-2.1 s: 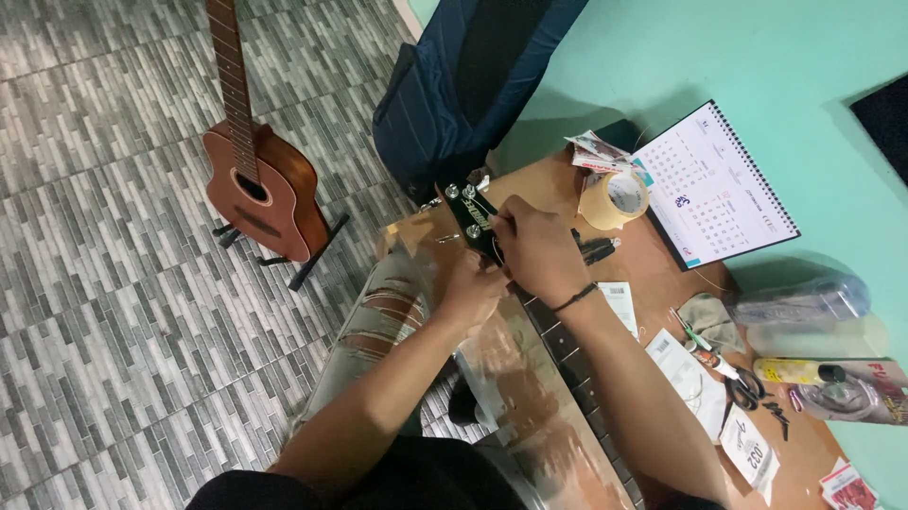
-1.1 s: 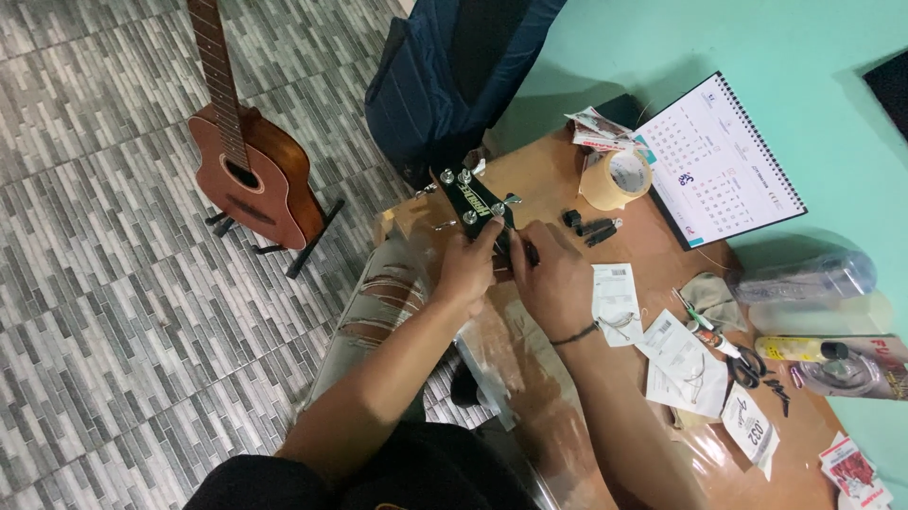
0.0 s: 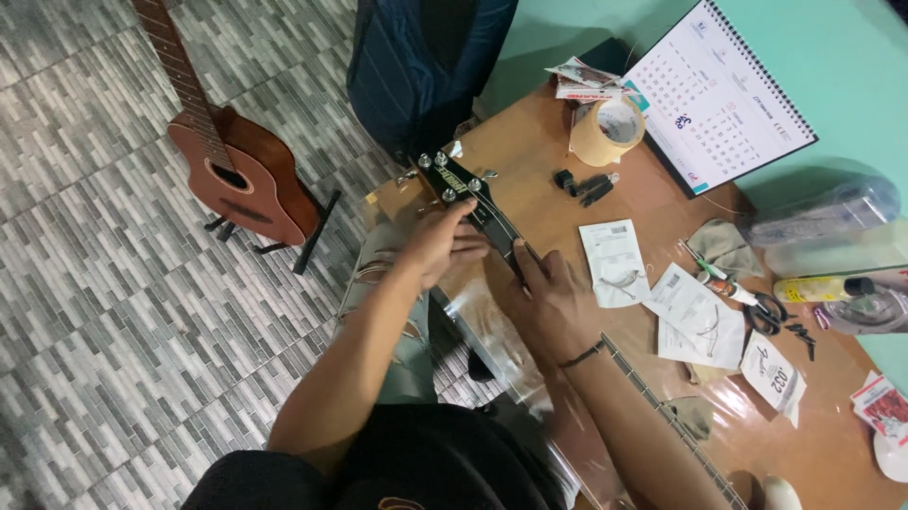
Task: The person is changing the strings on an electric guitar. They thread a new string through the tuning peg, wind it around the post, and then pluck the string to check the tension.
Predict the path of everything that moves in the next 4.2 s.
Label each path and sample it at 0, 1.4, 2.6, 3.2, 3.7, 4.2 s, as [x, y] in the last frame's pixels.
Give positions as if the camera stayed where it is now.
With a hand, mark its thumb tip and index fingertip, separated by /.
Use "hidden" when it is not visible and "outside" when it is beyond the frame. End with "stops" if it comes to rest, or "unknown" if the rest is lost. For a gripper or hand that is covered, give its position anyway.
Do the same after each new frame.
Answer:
white electric bass guitar with black headstock: [610, 368] [655, 401] [561, 314] [547, 316] outside outside
left hand: [476, 197]/[468, 219] [449, 96]/[417, 131] unknown
right hand: [520, 275]/[516, 249] [558, 296]/[549, 280] [353, 317]/[345, 322] [368, 341]/[353, 342] [595, 361]/[589, 336] [608, 361]/[601, 347]

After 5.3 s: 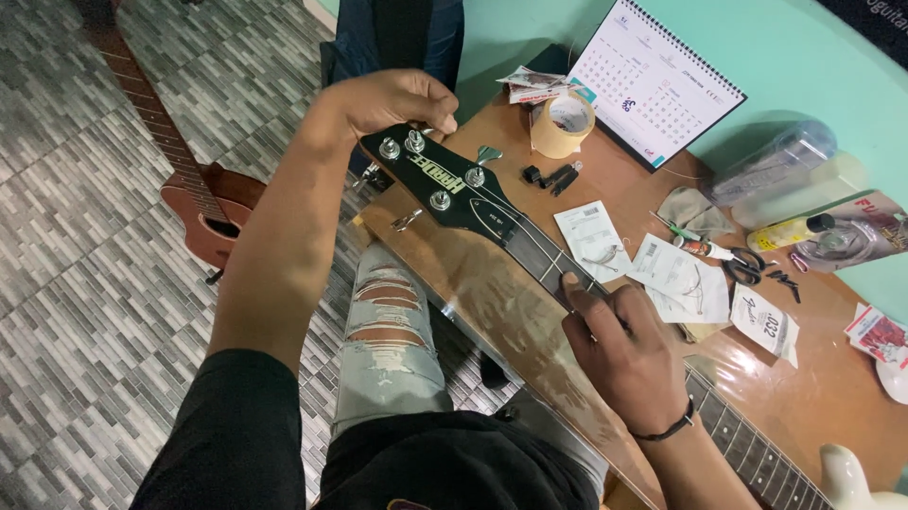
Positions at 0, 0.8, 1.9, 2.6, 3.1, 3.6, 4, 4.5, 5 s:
left hand: [457, 124]/[430, 126] [458, 120]/[447, 133] [439, 125]/[444, 129] [423, 104]/[452, 128] [412, 127]/[461, 119] [463, 124]/[448, 138] [463, 129]/[446, 147] [444, 116]/[454, 136] [460, 94]/[478, 115]
right hand: [582, 301]/[574, 286] [585, 302]/[575, 288] [592, 299]/[581, 283] [590, 312]/[586, 296] [596, 313]/[591, 300] [590, 309]/[585, 297] [589, 311]/[583, 296] [591, 304]/[585, 291] [604, 292]/[590, 279]

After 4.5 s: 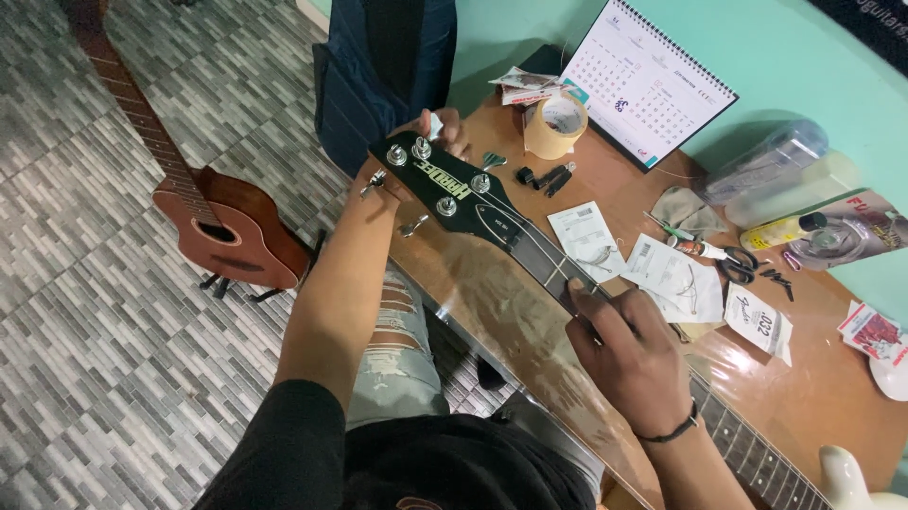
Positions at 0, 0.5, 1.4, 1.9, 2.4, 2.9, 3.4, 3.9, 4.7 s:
left hand: [434, 119]/[443, 139] [448, 98]/[467, 117] [446, 106]/[460, 133] [416, 132]/[460, 118] [449, 92]/[476, 119] [473, 123]/[447, 127] [463, 114]/[456, 130] [445, 94]/[478, 133] [439, 105]/[476, 125]
right hand: [583, 306]/[577, 293] [596, 294]/[581, 281] [583, 298]/[570, 288] [579, 296]/[586, 287] [588, 296]/[593, 287] [586, 296]/[589, 287] [586, 296]/[586, 282] [588, 296]/[590, 284] [579, 298]/[582, 287]

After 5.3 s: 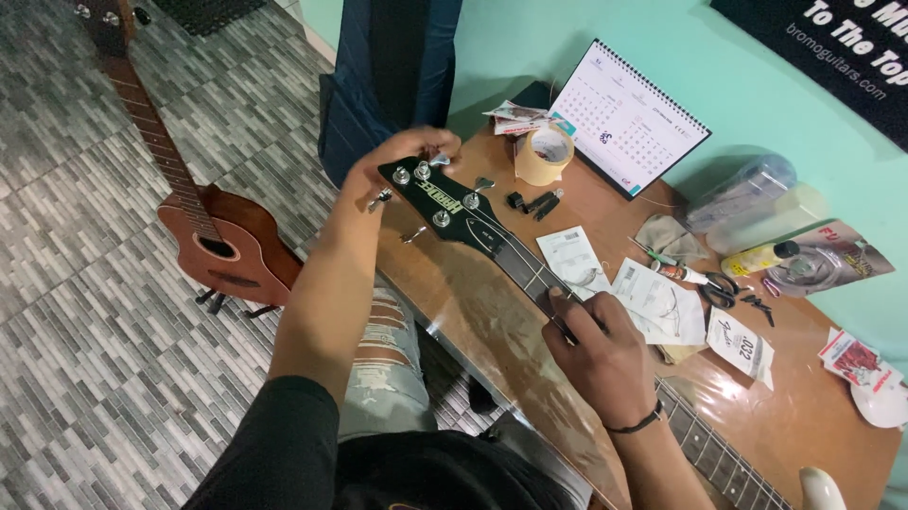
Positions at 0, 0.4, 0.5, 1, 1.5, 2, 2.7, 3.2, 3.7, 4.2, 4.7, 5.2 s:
left hand: [445, 140]/[456, 155] [456, 152]/[435, 163] [459, 154]/[446, 156] [434, 135]/[457, 158] [449, 127]/[465, 154] [445, 158]/[473, 161] [435, 133]/[464, 141] [475, 136]/[455, 148] [445, 132]/[461, 156] [432, 125]/[466, 154] [460, 160]/[441, 165] [448, 157]/[430, 162]

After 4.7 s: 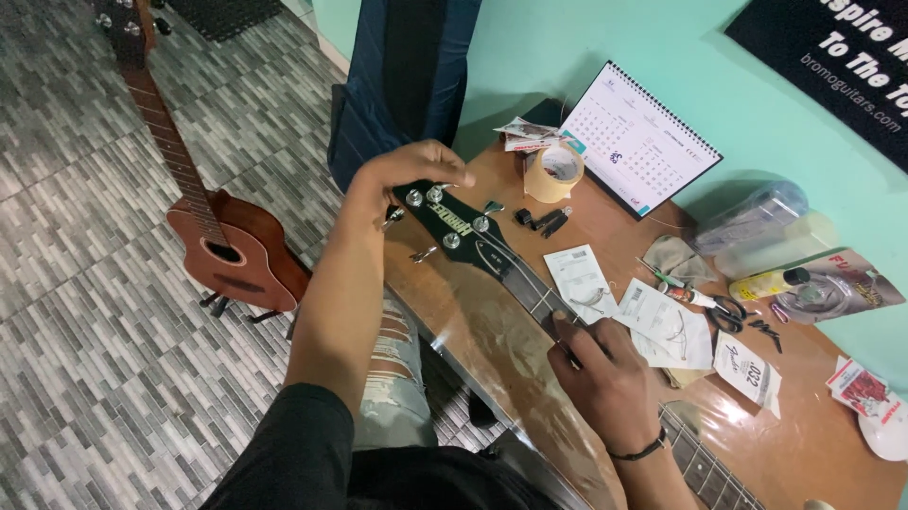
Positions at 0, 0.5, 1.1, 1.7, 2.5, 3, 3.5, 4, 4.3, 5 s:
left hand: [471, 177]/[452, 182] [460, 174]/[441, 178] [464, 173]/[445, 181] [451, 170]/[449, 186] [434, 178]/[453, 174] [420, 185]/[454, 178] [436, 205]/[466, 181] [463, 163]/[456, 178] [450, 135]/[480, 171] [438, 161]/[466, 174]

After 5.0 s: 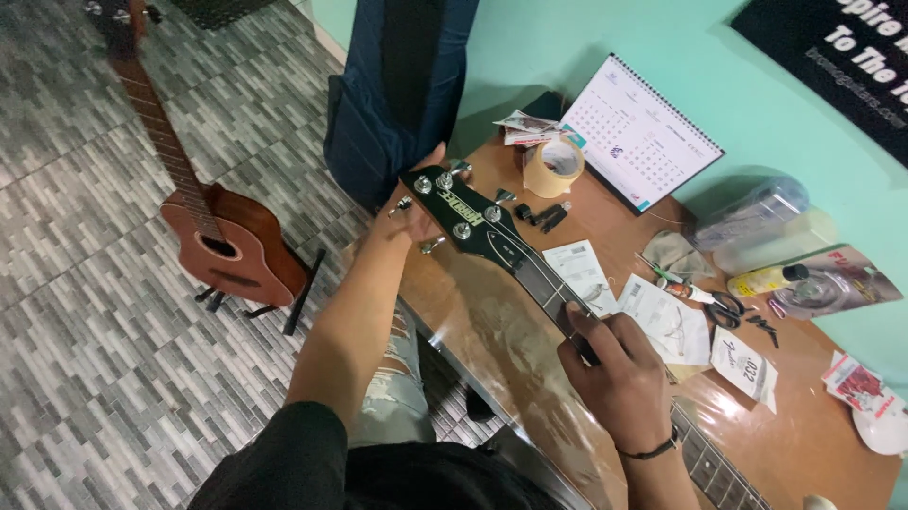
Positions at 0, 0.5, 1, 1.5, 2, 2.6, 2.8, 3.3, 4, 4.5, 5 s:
left hand: [436, 156]/[465, 170] [463, 155]/[475, 175] [457, 151]/[459, 171] [469, 170]/[456, 178] [427, 162]/[460, 180] [420, 181]/[454, 171] [455, 161]/[451, 183] [459, 161]/[478, 181] [449, 155]/[474, 177] [468, 196]/[443, 196] [452, 182]/[446, 192]
right hand: [574, 335]/[572, 317] [579, 338]/[576, 322] [573, 336]/[572, 325] [574, 337]/[570, 321] [573, 336]/[568, 320] [567, 336]/[564, 320] [572, 337]/[568, 317] [575, 333]/[571, 313] [571, 335]/[567, 319] [556, 339]/[549, 323] [561, 340]/[552, 323]

